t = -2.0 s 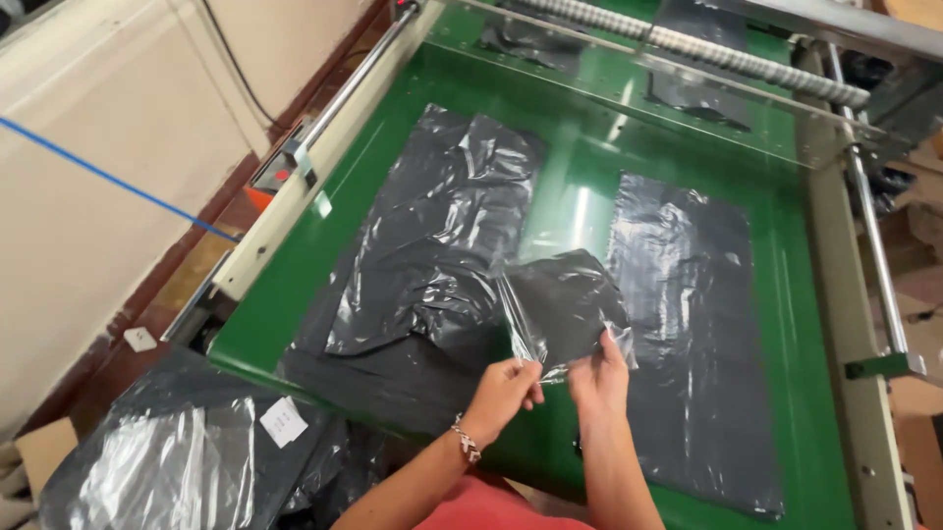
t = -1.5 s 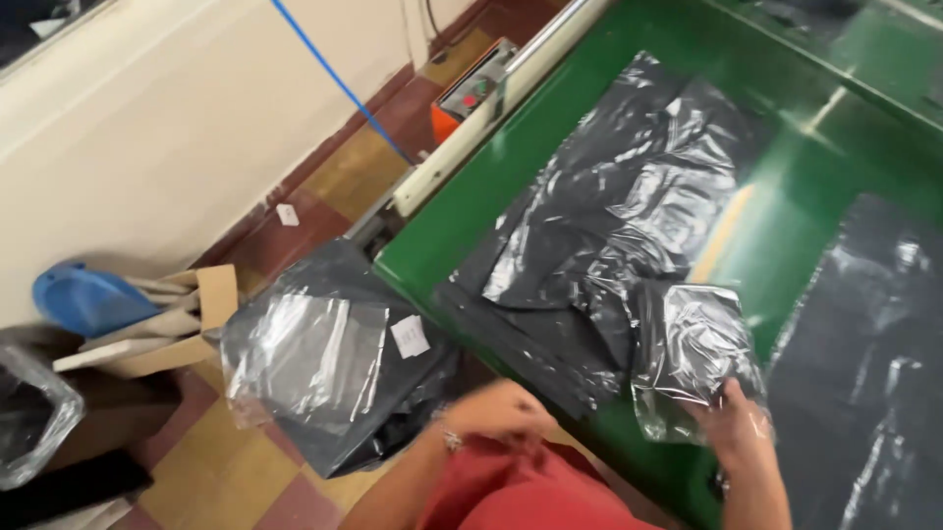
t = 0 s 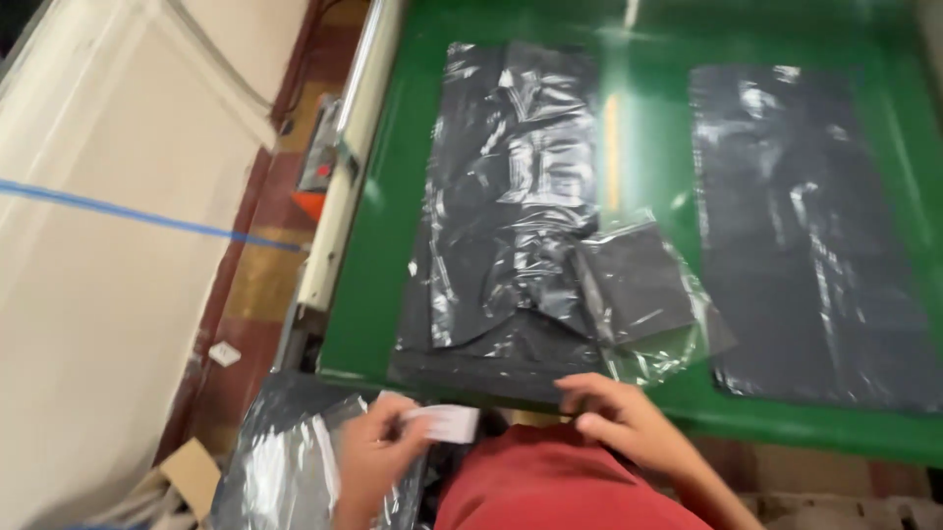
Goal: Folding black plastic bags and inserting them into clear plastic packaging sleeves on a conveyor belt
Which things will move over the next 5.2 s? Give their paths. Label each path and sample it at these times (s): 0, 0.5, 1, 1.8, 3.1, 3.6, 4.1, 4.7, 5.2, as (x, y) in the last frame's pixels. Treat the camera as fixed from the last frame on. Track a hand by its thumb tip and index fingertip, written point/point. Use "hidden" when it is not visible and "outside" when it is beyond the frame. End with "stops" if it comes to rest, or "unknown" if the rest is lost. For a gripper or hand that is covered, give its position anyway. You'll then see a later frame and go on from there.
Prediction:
clear sleeve with folded black bags: (642, 291) (657, 286) (660, 283) (641, 281) outside outside hidden hidden hidden
small white paper label: (445, 424) (724, 375) (715, 378) (639, 284) outside outside hidden hidden hidden
stack of black plastic bags: (504, 221) (504, 221) (504, 221) (504, 221) (504, 221) (504, 221) (517, 236) stops
left hand: (429, 421)/(417, 429) (670, 374)/(668, 359) (680, 341)/(678, 345) (703, 367)/(697, 370) outside (800, 513)/(810, 519) (606, 397)/(610, 379) (498, 337)/(502, 324) (463, 332)/(458, 332)
right hand: (587, 417)/(562, 388) (751, 391)/(761, 412) (748, 385)/(759, 404) (667, 315)/(667, 313) outside outside outside (593, 296)/(606, 292) (587, 317)/(603, 302)

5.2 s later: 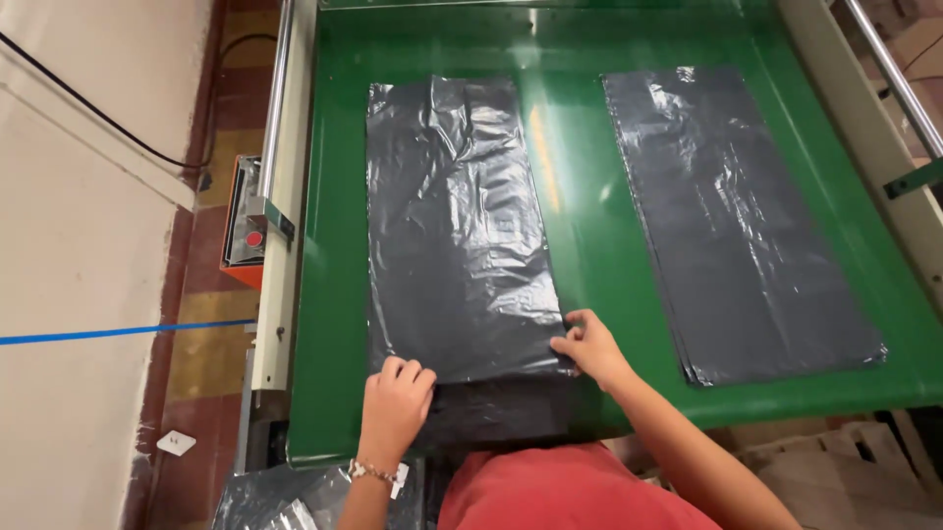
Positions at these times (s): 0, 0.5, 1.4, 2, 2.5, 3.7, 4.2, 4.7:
stack of black plastic bags: (464, 265) (462, 269) (465, 258) (459, 280) (465, 282) (455, 198) (458, 203) (454, 222)
left hand: (431, 385)/(426, 386) (486, 350)/(478, 306) (299, 243)/(263, 240) (455, 296)/(440, 274) (427, 292)/(443, 289) (436, 181)/(420, 162) (384, 138)/(431, 152) (380, 172)/(366, 171)
right hand: (552, 341)/(564, 322) (555, 312)/(563, 315) (535, 330)/(536, 334) (535, 366)/(561, 313) (540, 360)/(528, 347) (499, 123)/(514, 74) (508, 130)/(506, 114) (534, 222)/(517, 205)

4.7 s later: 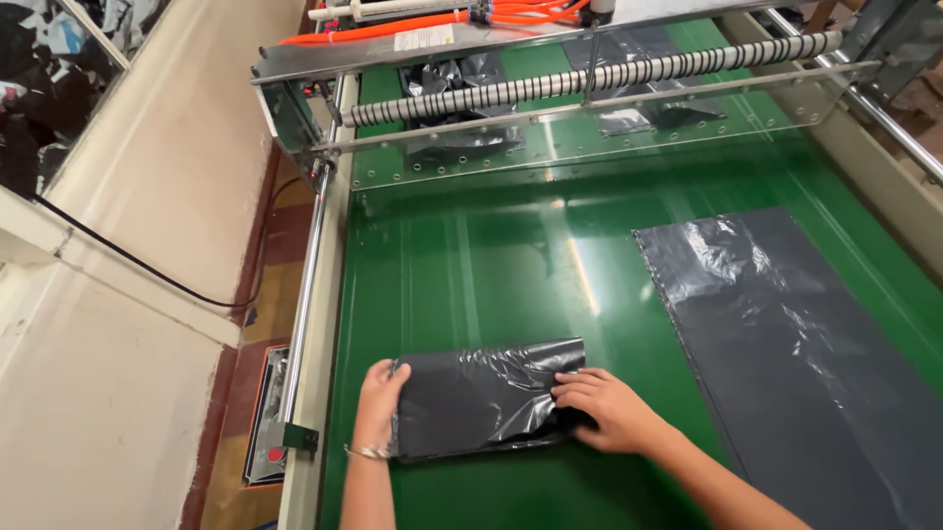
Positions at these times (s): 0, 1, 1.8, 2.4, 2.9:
stack of black plastic bags: (489, 397) (496, 413) outside outside outside
left hand: (406, 366)/(393, 359) (424, 447)/(427, 452) outside outside outside
right hand: (579, 430)/(557, 409) (504, 425)/(504, 395) (577, 528)/(568, 529) outside outside

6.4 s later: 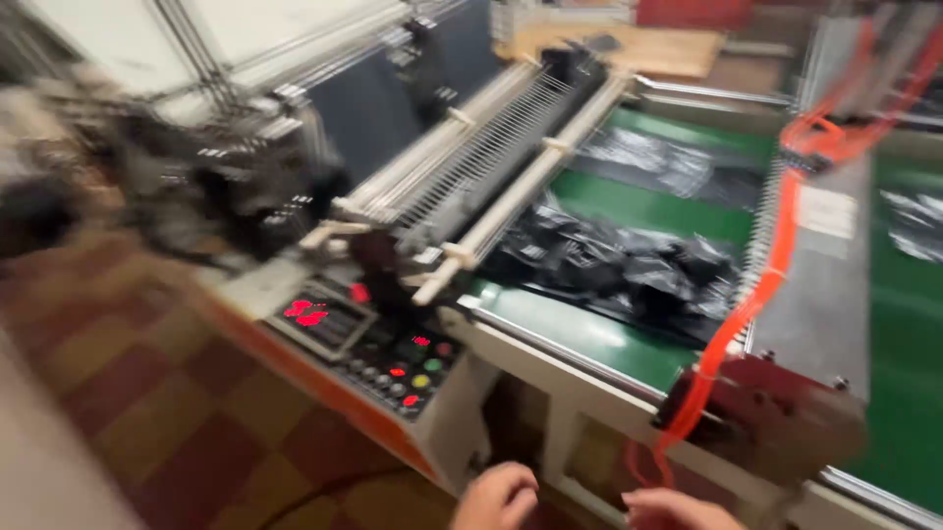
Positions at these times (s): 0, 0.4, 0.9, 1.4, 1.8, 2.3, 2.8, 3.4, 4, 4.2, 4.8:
wrinkled stack of black plastic bags: (611, 268) (611, 268) (608, 263) (602, 267) (598, 268) (602, 285) (604, 269) (604, 263) (602, 258) (604, 268) (609, 271)
left hand: (536, 499)/(540, 494) (627, 355)/(629, 343) (711, 306)/(719, 301) (656, 274)/(649, 273) (675, 289)/(657, 279) (634, 289)/(642, 295) (634, 286)/(641, 291) (648, 283)/(645, 286) (642, 289)/(642, 265) (638, 304)/(642, 275) (638, 279)/(638, 273)

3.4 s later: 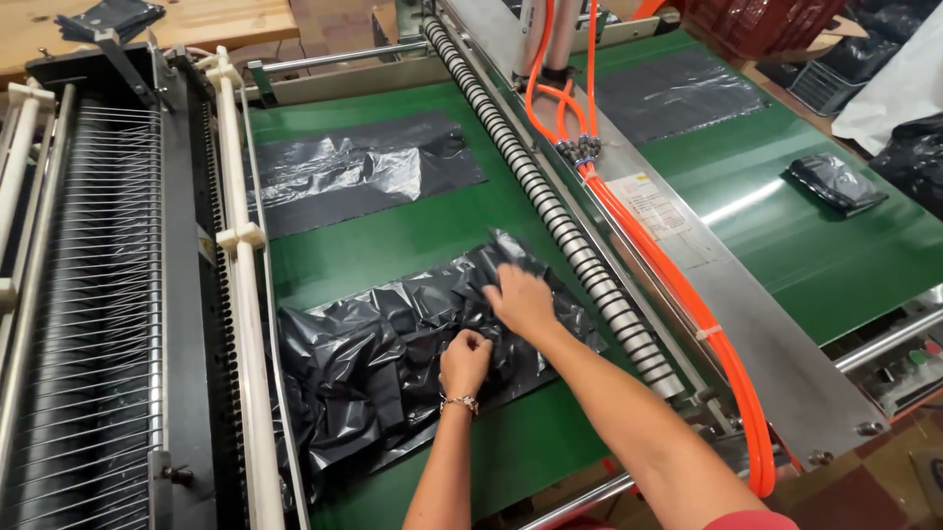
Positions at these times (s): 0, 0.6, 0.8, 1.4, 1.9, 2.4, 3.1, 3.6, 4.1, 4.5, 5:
left hand: (491, 343)/(486, 346) (490, 354)/(468, 327) (495, 369)/(472, 333) (476, 344)/(472, 339) (509, 419)/(496, 404) (444, 381)/(410, 362) (458, 371)/(452, 370) (468, 399)/(445, 373) (412, 387)/(409, 389) (373, 401)/(375, 408) (328, 408)/(337, 414)
right hand: (486, 291)/(496, 274) (523, 260)/(520, 244) (454, 305)/(446, 294) (455, 299)/(474, 311) (455, 297)/(451, 284) (535, 295)/(532, 287) (401, 285)/(400, 289) (489, 262)/(490, 252) (504, 270)/(511, 265) (530, 287)/(532, 284) (535, 291)/(538, 287)

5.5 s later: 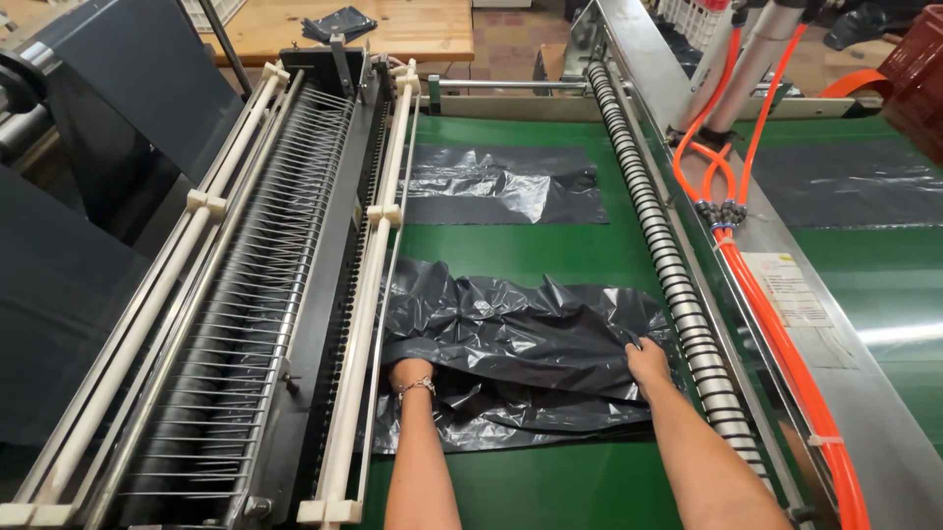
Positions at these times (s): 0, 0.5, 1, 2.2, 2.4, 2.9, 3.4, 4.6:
left hand: (397, 356)/(404, 358) (387, 368)/(386, 361) (412, 349)/(384, 339) (465, 352)/(464, 353) (482, 351)/(472, 325) (476, 326)/(462, 301) (426, 343)/(381, 332) (432, 357)/(382, 347)
right hand: (626, 344)/(629, 341) (628, 341)/(633, 338) (622, 329)/(630, 331) (540, 323)/(543, 317) (524, 346)/(531, 318) (505, 327)/(508, 299) (522, 327)/(534, 300) (591, 343)/(619, 324)

